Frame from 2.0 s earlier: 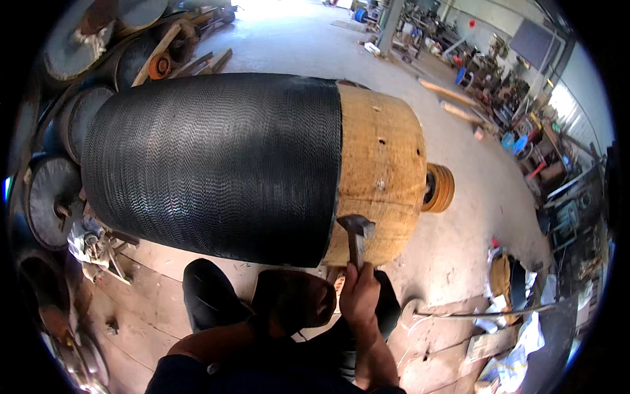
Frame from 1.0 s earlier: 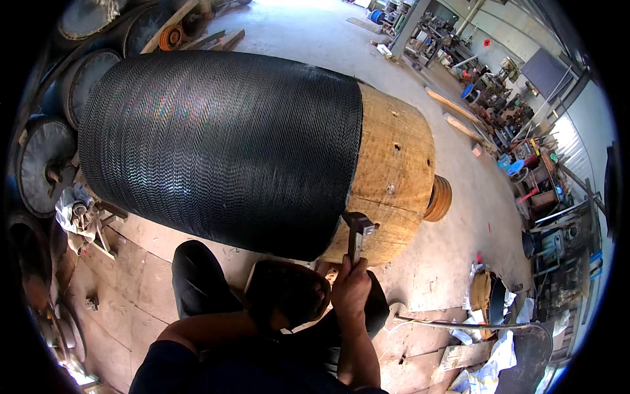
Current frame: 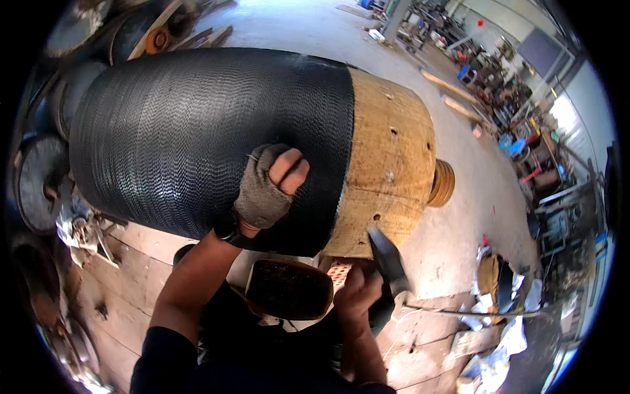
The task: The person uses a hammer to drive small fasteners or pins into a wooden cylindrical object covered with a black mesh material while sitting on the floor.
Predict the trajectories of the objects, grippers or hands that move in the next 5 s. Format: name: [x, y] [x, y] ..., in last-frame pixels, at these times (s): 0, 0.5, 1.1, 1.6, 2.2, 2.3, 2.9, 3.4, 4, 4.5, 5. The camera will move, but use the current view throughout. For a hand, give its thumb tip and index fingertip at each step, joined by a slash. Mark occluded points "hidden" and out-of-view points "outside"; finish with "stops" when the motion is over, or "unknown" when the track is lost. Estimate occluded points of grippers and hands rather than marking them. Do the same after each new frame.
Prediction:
hammer: [385, 268] [350, 243] [349, 240] [373, 260] [377, 246] [353, 231] [357, 228] [397, 269] [363, 243] [384, 261] [352, 238]
left hand: [295, 176]/[306, 162] [323, 225]/[333, 213] [333, 222]/[341, 193] [320, 257]/[329, 230] [322, 298]/[315, 288] [321, 299]/[313, 290] [326, 298]/[318, 290] [324, 294]/[316, 284] [317, 274]/[315, 251] [297, 185]/[308, 173] [289, 164]/[309, 145]
right hand: [350, 260]/[355, 257] [341, 270]/[344, 273] [342, 268]/[347, 268] [349, 269]/[353, 267] [353, 265]/[352, 266] [347, 261]/[349, 264] [348, 257]/[342, 265] [361, 273]/[357, 277] [351, 268]/[350, 273] [352, 266]/[355, 264] [344, 262]/[349, 265]

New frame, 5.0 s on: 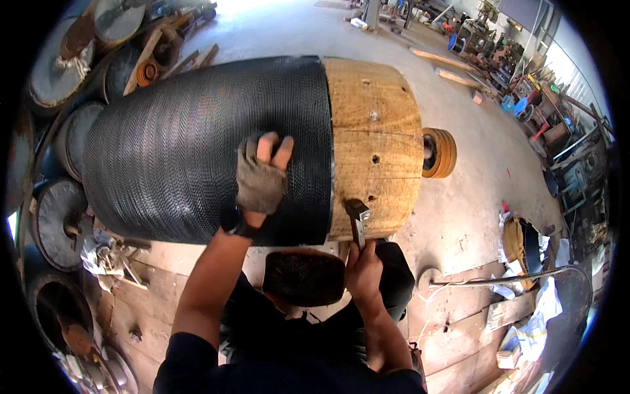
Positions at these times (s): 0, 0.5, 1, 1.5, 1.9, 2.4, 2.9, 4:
hammer: [357, 220] [355, 225] [359, 222] [358, 220] [364, 222] [392, 246] [357, 222] [382, 190]
left hand: [279, 158]/[291, 137] [327, 212]/[332, 192] [333, 207]/[331, 174] [326, 286]/[324, 271] [329, 283]/[328, 275] [327, 286]/[326, 276] [332, 284]/[329, 273] [281, 168]/[285, 151]
right hand: [353, 244]/[360, 247] [351, 255]/[358, 259] [352, 250]/[359, 252] [356, 249]/[360, 251] [359, 251]/[363, 254] [363, 251]/[365, 251] [358, 249]/[362, 250] [366, 221]/[368, 225]

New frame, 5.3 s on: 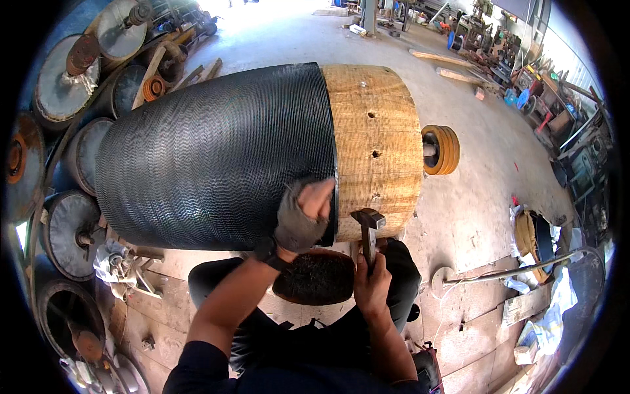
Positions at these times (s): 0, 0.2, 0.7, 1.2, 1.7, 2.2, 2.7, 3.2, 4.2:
hammer: [368, 230] [369, 226] [368, 215] [365, 206] [397, 225] [372, 207] [410, 233] [371, 210] [365, 215]
left hand: [323, 195]/[329, 177] [332, 204]/[337, 182] [340, 197]/[342, 164] [343, 196]/[337, 157] [335, 285]/[337, 270] [340, 286]/[342, 277] [340, 289]/[342, 281] [347, 287]/[343, 277] [275, 156]/[286, 137]
right hand: [360, 258]/[366, 258] [360, 253]/[366, 254] [366, 244]/[367, 243] [366, 241]/[371, 237] [371, 241]/[374, 237] [371, 239]/[376, 244] [375, 247]/[378, 244] [369, 240]/[374, 243] [363, 240]/[371, 239]

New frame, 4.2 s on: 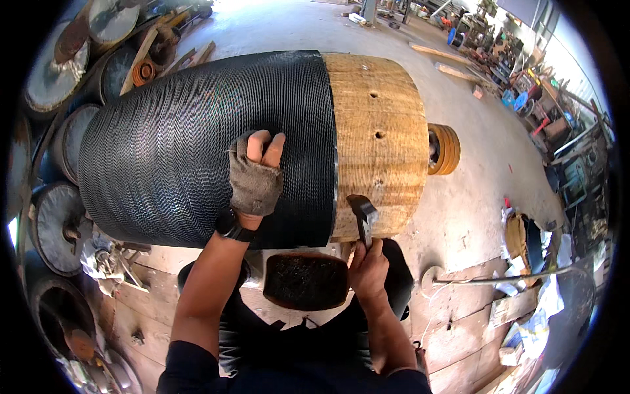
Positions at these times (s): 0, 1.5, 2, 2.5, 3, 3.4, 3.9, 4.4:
hammer: [363, 218] [365, 229] [377, 224] [411, 263] [367, 220] [374, 221] [368, 226] [363, 221]
left hand: [270, 154]/[283, 134] [325, 274]/[327, 253] [326, 282]/[325, 274] [315, 240]/[313, 228] [291, 175]/[296, 162] [291, 167]/[298, 149] [282, 155]/[294, 135] [331, 204]/[334, 177]
right hand: [360, 244]/[368, 243] [362, 254]/[367, 257] [370, 252]/[371, 253] [373, 257]/[373, 263] [362, 249]/[367, 254] [370, 249]/[370, 251] [362, 255]/[368, 255] [360, 250]/[363, 254]

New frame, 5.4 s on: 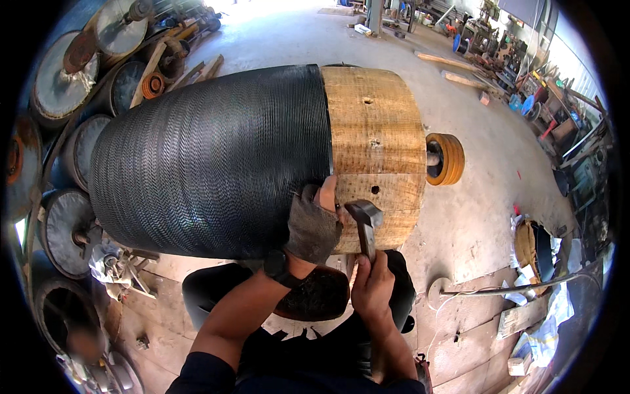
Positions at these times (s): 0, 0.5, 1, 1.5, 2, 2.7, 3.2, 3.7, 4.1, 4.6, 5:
hammer: [365, 225] [356, 224] [396, 251] [363, 222] [388, 238] [394, 241] [366, 222] [396, 255] [362, 236] [362, 239] [360, 230]
left hand: [335, 209]/[333, 174] [334, 287]/[331, 273] [337, 294]/[332, 290] [335, 296]/[331, 289] [335, 295]/[331, 288] [337, 303]/[332, 296] [339, 299]/[334, 286] [288, 189]/[297, 172] [275, 161]/[287, 142] [325, 221]/[330, 199] [333, 214]/[335, 184]
right hand: [361, 256]/[367, 254] [360, 253]/[364, 255] [370, 263]/[370, 263] [358, 250]/[364, 253] [370, 261]/[370, 265] [371, 261]/[371, 266] [365, 254]/[367, 256] [367, 260]/[368, 254] [357, 265]/[363, 268] [357, 268]/[361, 272] [356, 261]/[360, 263]

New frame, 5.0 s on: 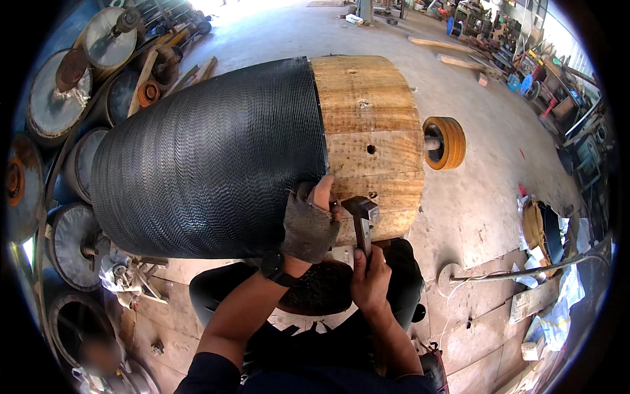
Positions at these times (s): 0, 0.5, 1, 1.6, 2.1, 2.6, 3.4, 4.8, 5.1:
hammer: [361, 220] [359, 213] [399, 243] [381, 227] [380, 223] [376, 222] [366, 225] stops
left hand: [332, 205]/[331, 174] [337, 207]/[328, 170] [339, 292]/[335, 283] [334, 291]/[332, 282] [337, 287]/[332, 277] [286, 182]/[291, 162] [299, 189]/[303, 174] [330, 212]/[330, 182] [331, 211]/[328, 180]

